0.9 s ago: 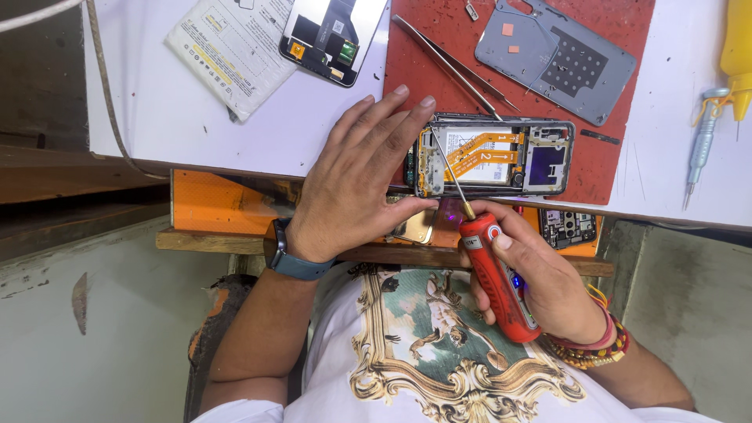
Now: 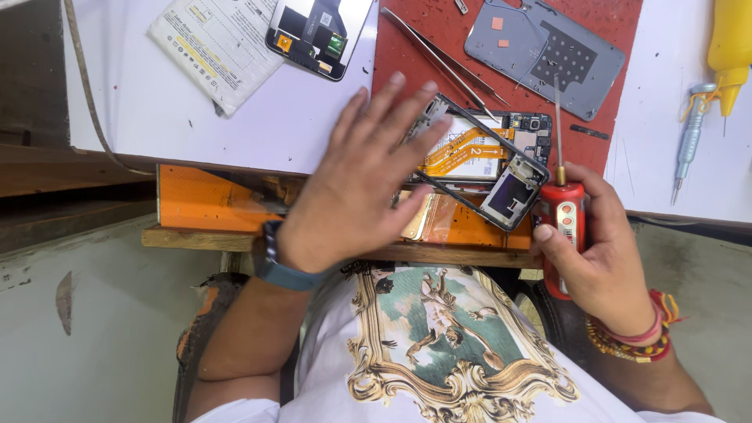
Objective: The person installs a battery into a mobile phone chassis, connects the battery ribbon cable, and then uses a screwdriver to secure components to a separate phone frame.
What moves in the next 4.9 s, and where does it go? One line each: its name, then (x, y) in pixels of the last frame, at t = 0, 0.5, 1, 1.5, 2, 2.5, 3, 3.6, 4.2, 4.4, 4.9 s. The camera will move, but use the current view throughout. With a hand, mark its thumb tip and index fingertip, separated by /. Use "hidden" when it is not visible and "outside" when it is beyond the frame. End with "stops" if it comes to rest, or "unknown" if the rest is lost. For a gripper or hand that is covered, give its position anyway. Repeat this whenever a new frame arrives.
hollow dark phone frame: (472, 161) (441, 168) (422, 181) (454, 190) (417, 148) (391, 122) (378, 124) (366, 123) (370, 126) (375, 129) (395, 137)
red electric screwdriver tool: (563, 229) (526, 260) (514, 264) (529, 245) (511, 228) (474, 297) (469, 299) stops
left hand: (425, 189)/(450, 121) (401, 202)/(400, 190) (418, 203)/(380, 199) (442, 224)/(414, 189) (352, 135)/(439, 86) (332, 127)/(408, 70) (315, 137)/(391, 78) (301, 141)/(376, 77) (304, 142)/(383, 81) (312, 148)/(390, 84) (332, 140)/(415, 92)
right hand: (542, 231)/(565, 171) (524, 259)/(513, 209) (511, 268)/(498, 223) (514, 257)/(520, 195) (501, 227)/(513, 174) (479, 318)/(467, 257) (476, 321)/(463, 263) (475, 322)/(462, 264) (472, 320)/(460, 259) stops

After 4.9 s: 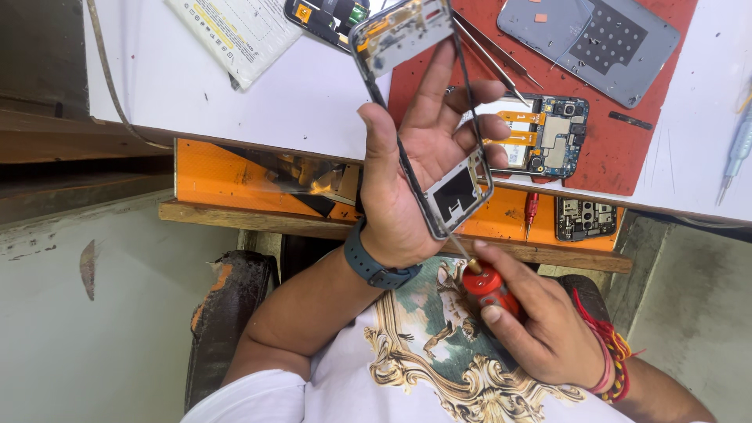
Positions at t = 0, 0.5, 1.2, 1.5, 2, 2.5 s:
hollow dark phone frame: (422, 115) (437, 114) (477, 147) (483, 150) (483, 152) (466, 139)
red electric screwdriver tool: (486, 288) (495, 295) (512, 286) (516, 281) (529, 285) (529, 287)
left hand: (355, 116)/(446, 66) (374, 82)/(475, 64) (417, 98)/(519, 114) (406, 101)/(527, 128) (398, 102)/(523, 127) (379, 109)/(498, 101)
right hand: (491, 312)/(486, 248) (497, 322)/(491, 258) (521, 312)/(509, 244) (525, 309)/(516, 241) (543, 316)/(528, 247) (542, 320)/(526, 244)

